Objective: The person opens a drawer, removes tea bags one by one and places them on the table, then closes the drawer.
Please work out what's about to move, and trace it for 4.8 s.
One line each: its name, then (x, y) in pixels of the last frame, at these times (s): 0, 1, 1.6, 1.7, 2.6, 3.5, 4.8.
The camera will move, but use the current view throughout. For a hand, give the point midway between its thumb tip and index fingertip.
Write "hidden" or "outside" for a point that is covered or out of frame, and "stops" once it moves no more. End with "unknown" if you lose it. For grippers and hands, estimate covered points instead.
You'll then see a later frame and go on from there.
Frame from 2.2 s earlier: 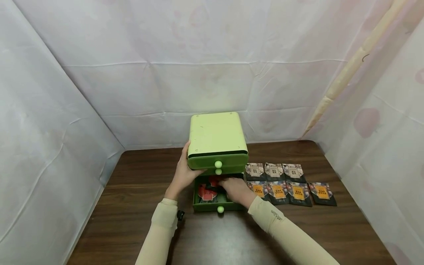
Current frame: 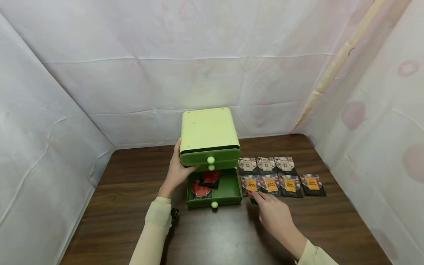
red and black tea bag: (255, 197) (252, 204) (255, 207) (255, 207) (252, 204) stops
right hand: (257, 202) (253, 209) (251, 213) (252, 213) (240, 193) (203, 193) (204, 182)

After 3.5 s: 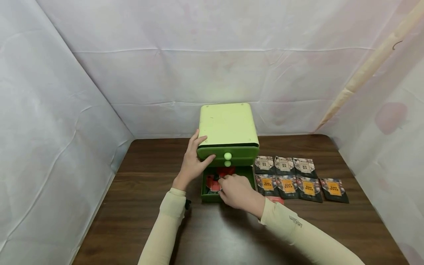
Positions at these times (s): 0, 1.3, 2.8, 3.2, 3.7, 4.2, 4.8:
red and black tea bag: (225, 174) (222, 175) (234, 179) (246, 184) (271, 202) (290, 205) (293, 207)
right hand: (218, 190) (219, 178) (236, 183) (249, 187) (270, 203) (291, 208) (294, 209)

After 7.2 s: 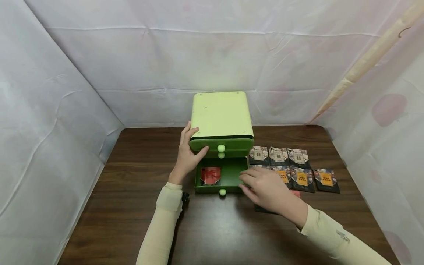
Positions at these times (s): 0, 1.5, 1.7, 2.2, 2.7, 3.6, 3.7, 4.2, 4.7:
red and black tea bag: (211, 176) (209, 177) (209, 177) (212, 172) (217, 175) (242, 184) (245, 185) (280, 192) (313, 194)
right hand: (238, 184) (206, 182) (206, 181) (209, 177) (216, 178) (243, 186) (247, 188) (280, 197) (313, 200)

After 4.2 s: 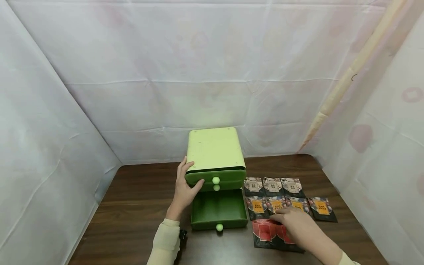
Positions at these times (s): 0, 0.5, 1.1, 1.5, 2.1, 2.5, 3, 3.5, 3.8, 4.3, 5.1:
red and black tea bag: (277, 219) (310, 221) (307, 233) (306, 234) (311, 235) stops
right hand: (278, 225) (312, 227) (305, 233) (306, 235) (307, 246) (295, 249) (291, 248) (290, 247) (282, 244) (256, 247) (222, 243)

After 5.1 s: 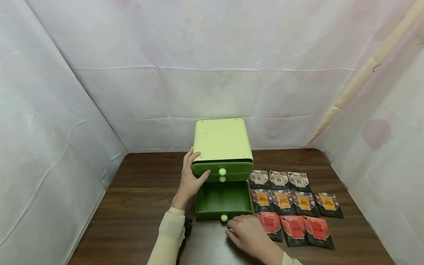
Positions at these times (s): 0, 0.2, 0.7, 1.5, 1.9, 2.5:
green drawer with round knob: (224, 202) (224, 202) (224, 202) (223, 198) (223, 190) (223, 185)
right hand: (226, 234) (225, 235) (224, 230) (221, 221) (222, 211) (221, 201)

